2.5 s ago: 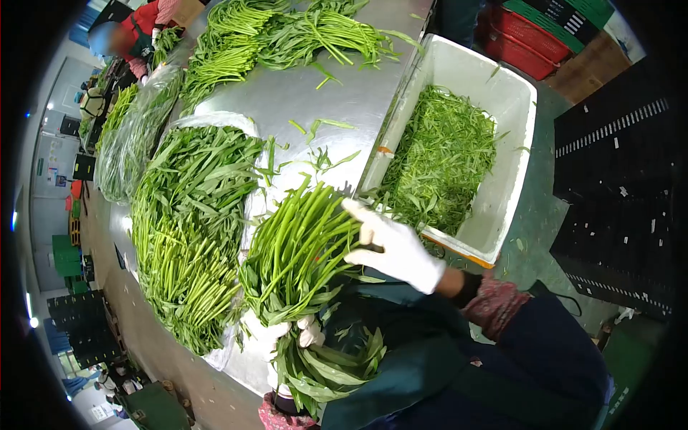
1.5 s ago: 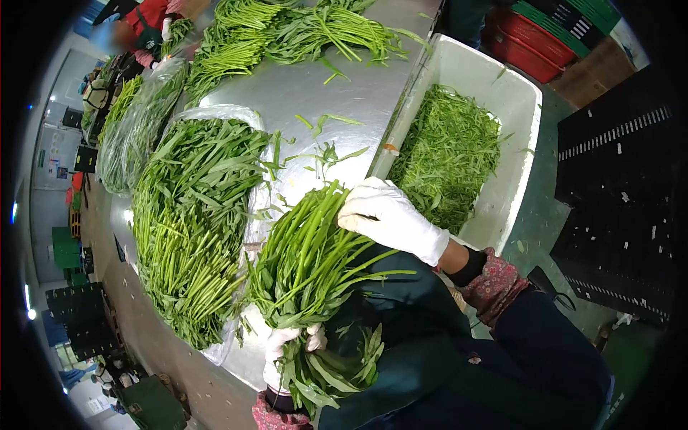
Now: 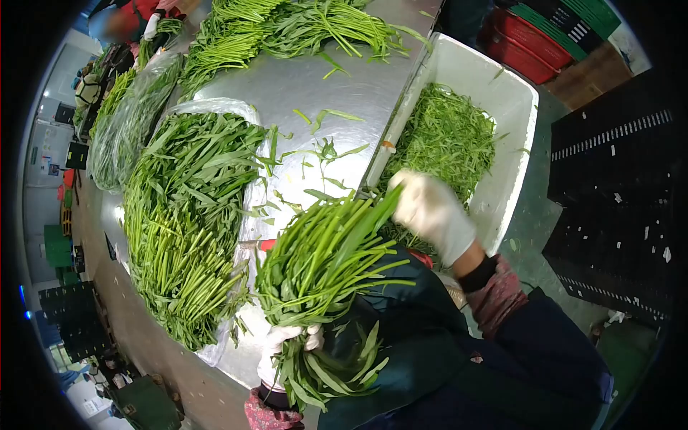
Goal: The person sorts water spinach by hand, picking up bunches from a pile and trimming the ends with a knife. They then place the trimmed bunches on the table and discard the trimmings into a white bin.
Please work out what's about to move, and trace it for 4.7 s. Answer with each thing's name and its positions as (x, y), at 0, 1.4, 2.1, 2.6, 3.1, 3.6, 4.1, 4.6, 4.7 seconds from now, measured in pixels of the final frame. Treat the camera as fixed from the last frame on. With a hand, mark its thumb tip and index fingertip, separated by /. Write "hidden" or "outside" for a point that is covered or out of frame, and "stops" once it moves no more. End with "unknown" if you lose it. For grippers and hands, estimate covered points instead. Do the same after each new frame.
bunch of water spinach: (312, 279) (315, 287) (320, 291) (317, 289) (323, 290) (312, 290) (314, 290) stops
left hand: (291, 326)/(311, 323) (312, 338)/(302, 305) (318, 349)/(298, 307) (326, 340)/(307, 300) (326, 336)/(310, 300) (318, 338)/(297, 303) (313, 340)/(299, 311) (320, 344)/(294, 304) (321, 343)/(295, 303)
right hand: (408, 176)/(402, 183) (392, 175)/(399, 161) (373, 199)/(379, 190) (339, 273)/(342, 223) (351, 225)/(353, 216) (375, 231)/(392, 215) (363, 265)/(377, 243) (392, 200)/(401, 198) (376, 230)/(388, 231)

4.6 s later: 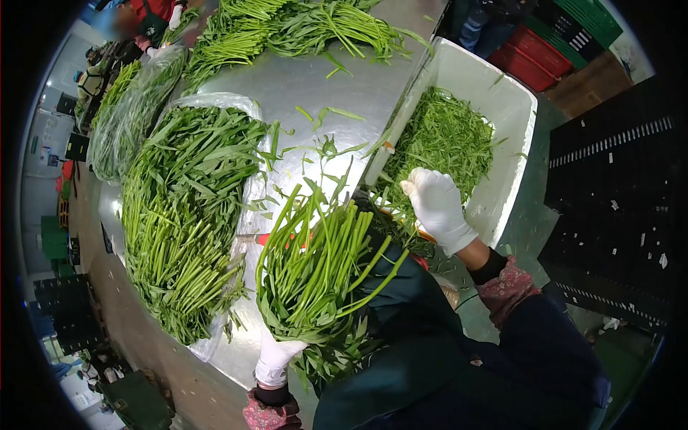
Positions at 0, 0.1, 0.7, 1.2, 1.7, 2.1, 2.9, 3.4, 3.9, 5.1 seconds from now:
bunch of water spinach: (314, 288) (313, 287) (318, 286) (331, 289) (332, 292) (338, 300) (327, 290) (335, 293) (341, 298) (346, 299)
left hand: (315, 338)/(290, 298) (316, 338)/(291, 296) (318, 335)/(294, 297) (329, 338)/(310, 295) (330, 334)/(308, 290) (334, 334)/(316, 294) (324, 334)/(304, 293) (326, 340)/(306, 300) (325, 347)/(307, 308) (324, 330)/(312, 293)
right hand: (390, 196)/(399, 195) (374, 224)/(386, 226) (371, 261)/(381, 242) (390, 202)/(395, 199) (364, 252)/(371, 241) (346, 271)/(350, 255) (365, 242)/(365, 229) (372, 231)/(366, 216) (382, 250)/(359, 229) (381, 247)/(380, 233)

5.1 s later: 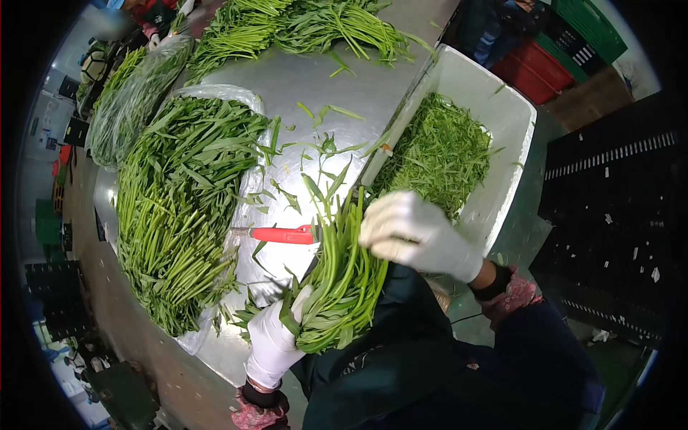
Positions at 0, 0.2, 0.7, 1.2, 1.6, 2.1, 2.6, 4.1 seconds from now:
bunch of water spinach: (339, 296) (331, 293) (321, 300) (319, 305) (316, 315) (312, 318) (329, 315) (286, 286)
left hand: (315, 326)/(305, 288) (305, 324)/(298, 288) (284, 311)/(317, 287) (284, 317)/(328, 296) (303, 332)/(343, 312) (338, 347)/(363, 327) (342, 347)/(373, 330) (250, 301)/(265, 230)
right hand: (377, 245)/(377, 231) (359, 271)/(365, 254) (403, 221)/(403, 199) (359, 288)/(365, 275) (406, 197)/(421, 195) (365, 257)/(387, 257) (366, 250)/(373, 239) (363, 315)/(304, 301)

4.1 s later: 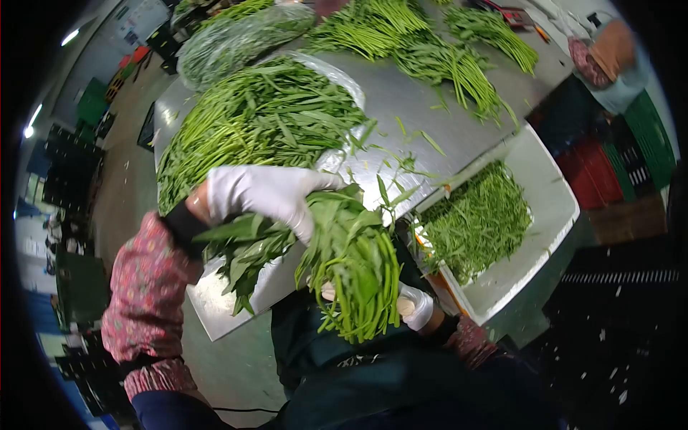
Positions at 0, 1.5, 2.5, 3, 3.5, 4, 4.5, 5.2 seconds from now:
bunch of water spinach: (344, 253) (373, 145) (376, 191) (360, 166) (372, 181) stops
left hand: (312, 248)/(348, 199) (349, 213)/(371, 191) (356, 245)/(371, 224) (347, 231)/(365, 212) (367, 226)/(378, 215) (363, 226)/(386, 220) (370, 236)/(384, 220) (374, 241)/(386, 224)
right hand: (401, 301)/(341, 277) (373, 200)/(364, 182) (391, 233)/(390, 213) (384, 213)/(376, 200) (394, 213)/(388, 207) (388, 222)/(400, 233) (386, 213)/(384, 193) (459, 168)/(464, 165)

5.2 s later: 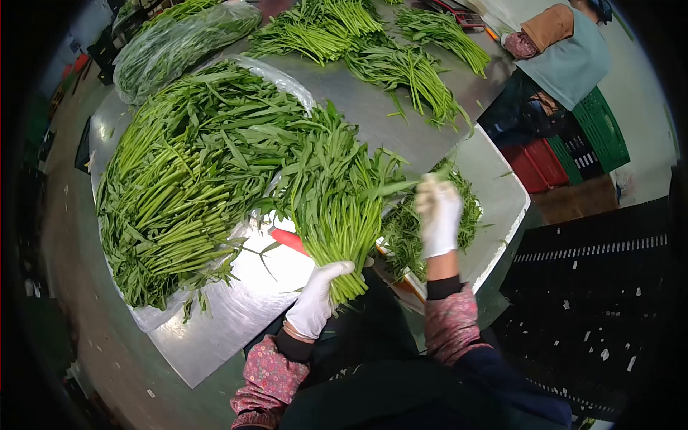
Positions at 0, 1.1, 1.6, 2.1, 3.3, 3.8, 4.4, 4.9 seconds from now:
bunch of water spinach: (340, 202) (332, 197) (340, 198) (345, 197) (333, 187) (332, 190) (336, 190) (333, 198)
left hand: (351, 268)/(358, 247) (349, 263)/(346, 246) (355, 262)/(357, 241) (356, 266)/(358, 246) (347, 261)/(353, 246) (342, 264)/(349, 245) (346, 262)/(347, 243) (332, 259)/(346, 244)
right hand: (427, 181)/(431, 178) (331, 241)/(338, 240) (416, 195)/(415, 195) (350, 264)/(335, 234) (333, 236)/(321, 208) (335, 237)/(329, 219) (326, 234)/(328, 230) (420, 174)/(416, 174)

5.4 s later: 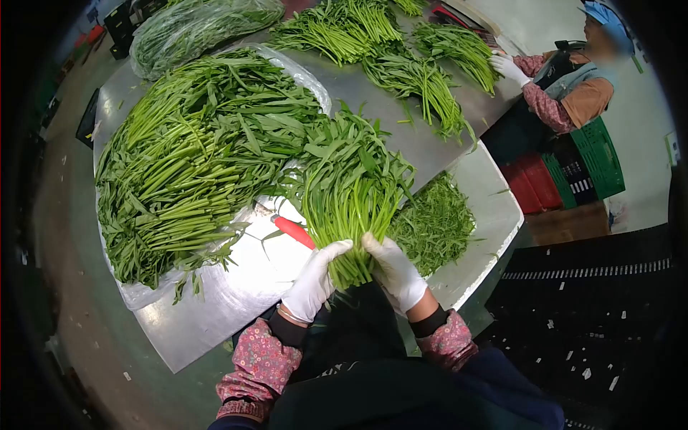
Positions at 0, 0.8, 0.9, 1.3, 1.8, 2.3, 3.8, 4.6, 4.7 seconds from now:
bunch of water spinach: (353, 196) (370, 194) (365, 194) (309, 132) (347, 140) (401, 133) (368, 172) (357, 170) (355, 171)
left hand: (344, 246)/(354, 240) (360, 249)/(360, 234) (357, 246)/(358, 238) (314, 181)/(325, 169) (360, 183)/(354, 175) (411, 199)/(408, 175) (366, 213)/(378, 210) (376, 226)/(383, 222) (378, 227)/(383, 222)
right hand: (369, 233)/(352, 230) (379, 240)/(378, 225) (391, 241)/(388, 227) (526, 231)/(524, 221) (441, 188)/(437, 174) (554, 242)/(554, 228) (386, 215)/(388, 202) (367, 170)/(379, 168) (372, 168)/(381, 168)

